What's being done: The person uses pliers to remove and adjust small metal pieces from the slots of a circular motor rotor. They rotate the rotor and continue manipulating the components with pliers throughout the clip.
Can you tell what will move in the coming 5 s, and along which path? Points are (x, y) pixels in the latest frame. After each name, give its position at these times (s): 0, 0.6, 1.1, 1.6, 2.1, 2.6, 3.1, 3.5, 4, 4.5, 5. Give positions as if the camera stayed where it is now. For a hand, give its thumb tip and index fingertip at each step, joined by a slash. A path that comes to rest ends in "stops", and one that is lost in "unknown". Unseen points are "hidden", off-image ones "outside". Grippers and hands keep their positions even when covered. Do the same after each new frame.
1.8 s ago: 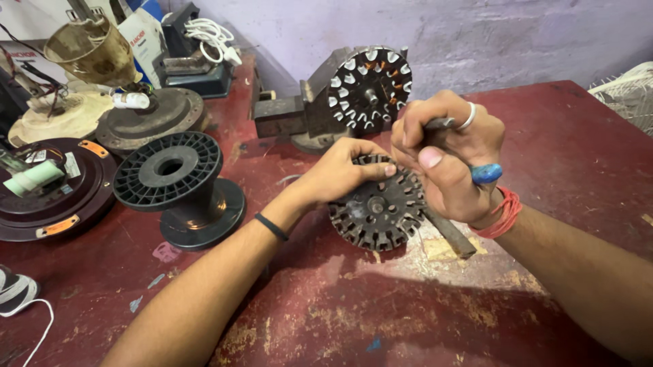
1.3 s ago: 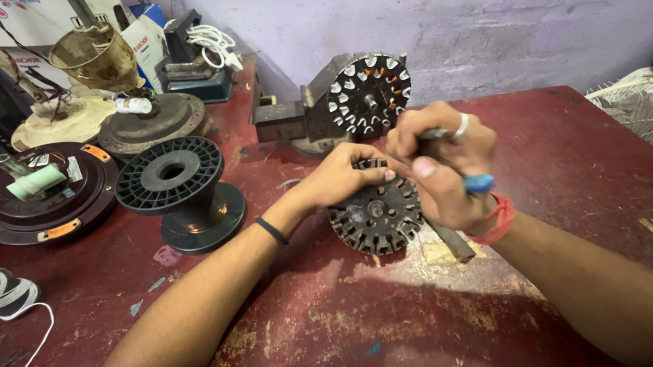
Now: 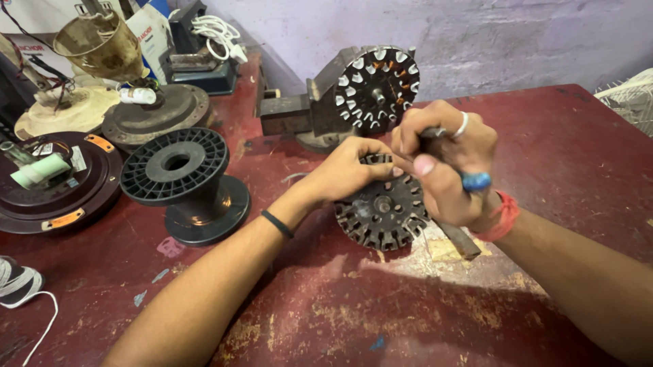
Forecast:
pliers with one blue handle: (444, 160) (455, 139) (458, 133) (458, 139) (513, 114) (454, 163) (514, 194) stops
flat brown abrasive strip: (458, 238) (458, 238) (458, 238) (458, 238) (458, 238) (458, 238) (463, 231) (463, 141) (415, 151) (406, 164) (415, 175)
left hand: (396, 174)/(398, 172) (401, 172)/(398, 172) (400, 171)/(397, 172) (401, 171)/(398, 171) (399, 171)/(397, 170) (400, 159)/(399, 167) (396, 153)/(396, 167) (398, 187)/(401, 171) (400, 192)/(396, 175) stops
right hand: (424, 161)/(411, 153) (449, 140)/(437, 135) (447, 138)/(439, 130) (444, 140)/(436, 129) (485, 104)/(485, 91) (448, 175)/(461, 168) (443, 218)/(453, 215) (465, 123)/(463, 129) (403, 157)/(412, 151) (394, 167)/(425, 151) (397, 171)/(438, 131)

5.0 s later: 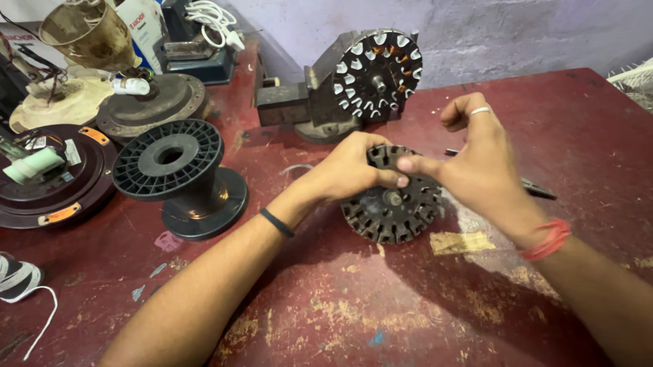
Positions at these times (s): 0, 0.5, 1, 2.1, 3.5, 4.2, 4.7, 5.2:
flat brown abrasive strip: (420, 164) (422, 159) (424, 166) (415, 151) (427, 151) (425, 150) (441, 166) (410, 165)
left hand: (403, 185)/(393, 171) (404, 184)/(394, 171) (404, 183)/(394, 171) (404, 184)/(397, 173) (390, 178)/(406, 164) (389, 180)/(401, 162) (386, 185)/(397, 163) (384, 191)/(399, 164)
right hand: (400, 160)/(444, 118) (398, 162)/(435, 125) (394, 163)/(431, 119) (398, 151)/(429, 124) (407, 153)/(425, 124) (403, 158)/(434, 105) (406, 172)/(432, 113) (394, 175)/(425, 112)

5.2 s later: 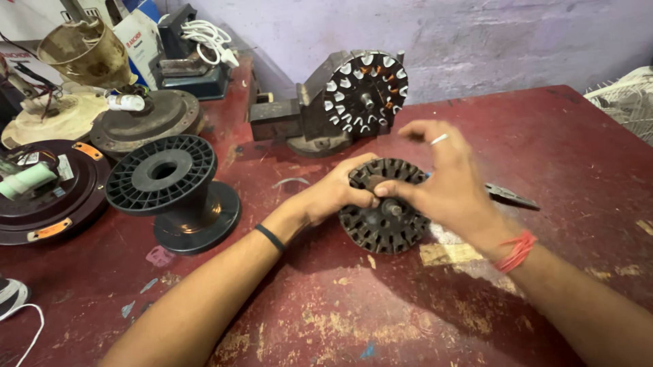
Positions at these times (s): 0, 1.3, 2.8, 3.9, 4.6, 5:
bare slotted circular motor rotor: (387, 206) (389, 203) (389, 203) (387, 204) (400, 199) (376, 200)
flat brown abrasive strip: (396, 183) (405, 162) (396, 171) (402, 170) (402, 170) (413, 184)
left hand: (374, 205)/(388, 178) (375, 205)/(383, 177) (375, 204)/(385, 175) (376, 202)/(385, 176) (395, 189)/(389, 178) (373, 185)/(375, 173)
right hand: (383, 189)/(410, 129) (386, 169)/(417, 132) (383, 177)/(413, 133) (387, 173)/(395, 152) (391, 178)/(419, 134) (400, 193)/(416, 150)

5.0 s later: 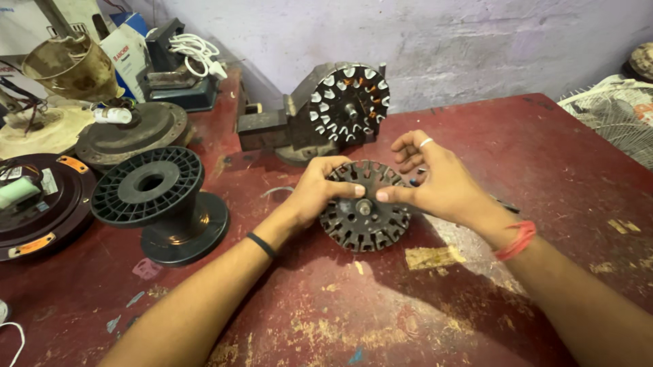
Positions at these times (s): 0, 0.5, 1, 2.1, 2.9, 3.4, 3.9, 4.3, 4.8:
flat brown abrasive strip: (400, 191) (394, 188) (396, 185) (413, 200) (382, 182) (396, 168) (390, 174) (431, 147) (404, 171)
left hand: (361, 191)/(363, 179) (366, 198)/(369, 182) (366, 197)/(366, 182) (354, 185)/(363, 180) (348, 146)/(366, 175) (341, 145)/(364, 173) (354, 181)/(363, 172) (356, 189)/(364, 167) (356, 189)/(365, 169)
right hand: (387, 199)/(403, 157) (376, 190)/(401, 141) (379, 197)/(399, 157) (380, 204)/(398, 167) (364, 187)/(396, 132) (368, 170)/(407, 125) (377, 180)/(390, 162) (413, 144)/(418, 139) (383, 180)/(403, 146)

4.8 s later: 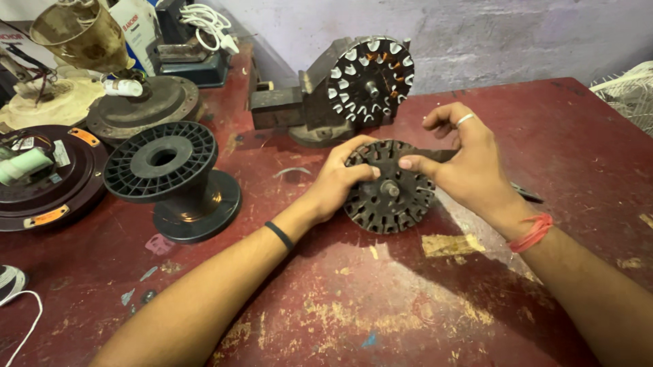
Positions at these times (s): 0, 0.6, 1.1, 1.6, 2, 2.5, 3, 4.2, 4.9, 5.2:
pliers with one blue handle: (520, 191) (520, 191) (520, 191) (520, 191) (520, 191) (520, 191) (520, 191) (520, 191) (520, 191) (472, 184)
flat brown abrasive strip: (426, 156) (419, 156) (413, 166) (430, 146) (430, 134) (401, 143) (411, 141) (430, 139) (473, 213) (468, 229)
left hand: (375, 173)/(384, 153) (362, 135)/(386, 159) (365, 134)/(384, 154) (375, 143)/(386, 158) (369, 162)/(381, 159) (367, 164)/(380, 159) (363, 163)/(375, 159) (365, 140)/(379, 157) (356, 140)/(373, 158) (372, 154)/(378, 158)
right hand: (403, 165)/(427, 129) (386, 159)/(437, 101) (387, 168)/(425, 115) (395, 148)/(438, 117) (406, 150)/(421, 133) (385, 161)/(422, 148) (390, 153)/(430, 143) (391, 150)/(427, 126) (472, 194)/(472, 167) (470, 194)/(467, 180)

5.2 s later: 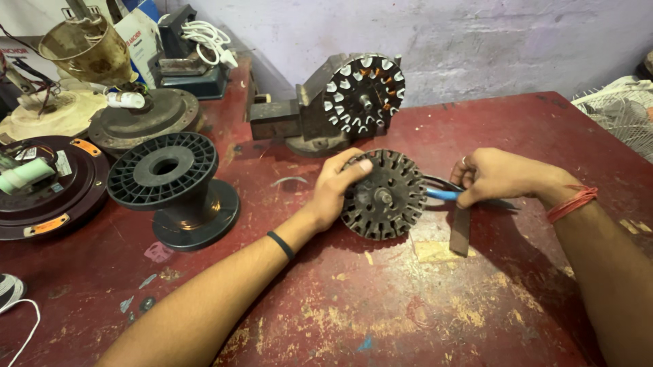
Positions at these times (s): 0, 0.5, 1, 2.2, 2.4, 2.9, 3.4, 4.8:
bare slotted circular motor rotor: (383, 195) (386, 196) (380, 200) (376, 199) (377, 198) (372, 200) stops
pliers with one blue handle: (461, 194) (496, 94) (441, 164) (428, 179) (447, 183) (457, 176) (446, 179) (483, 162)
left hand: (367, 165)/(372, 169) (381, 179)/(381, 165) (378, 188)/(381, 167) (384, 181)/(392, 156) (384, 182)/(391, 156) (384, 165)/(379, 160) (385, 164)/(383, 162) (369, 183)/(360, 167)
right hand: (462, 203)/(459, 189) (473, 108)/(493, 79) (417, 173)/(420, 164) (418, 182)/(433, 157) (426, 174)/(456, 149) (430, 171)/(454, 144) (419, 177)/(441, 150) (432, 164)/(454, 136)

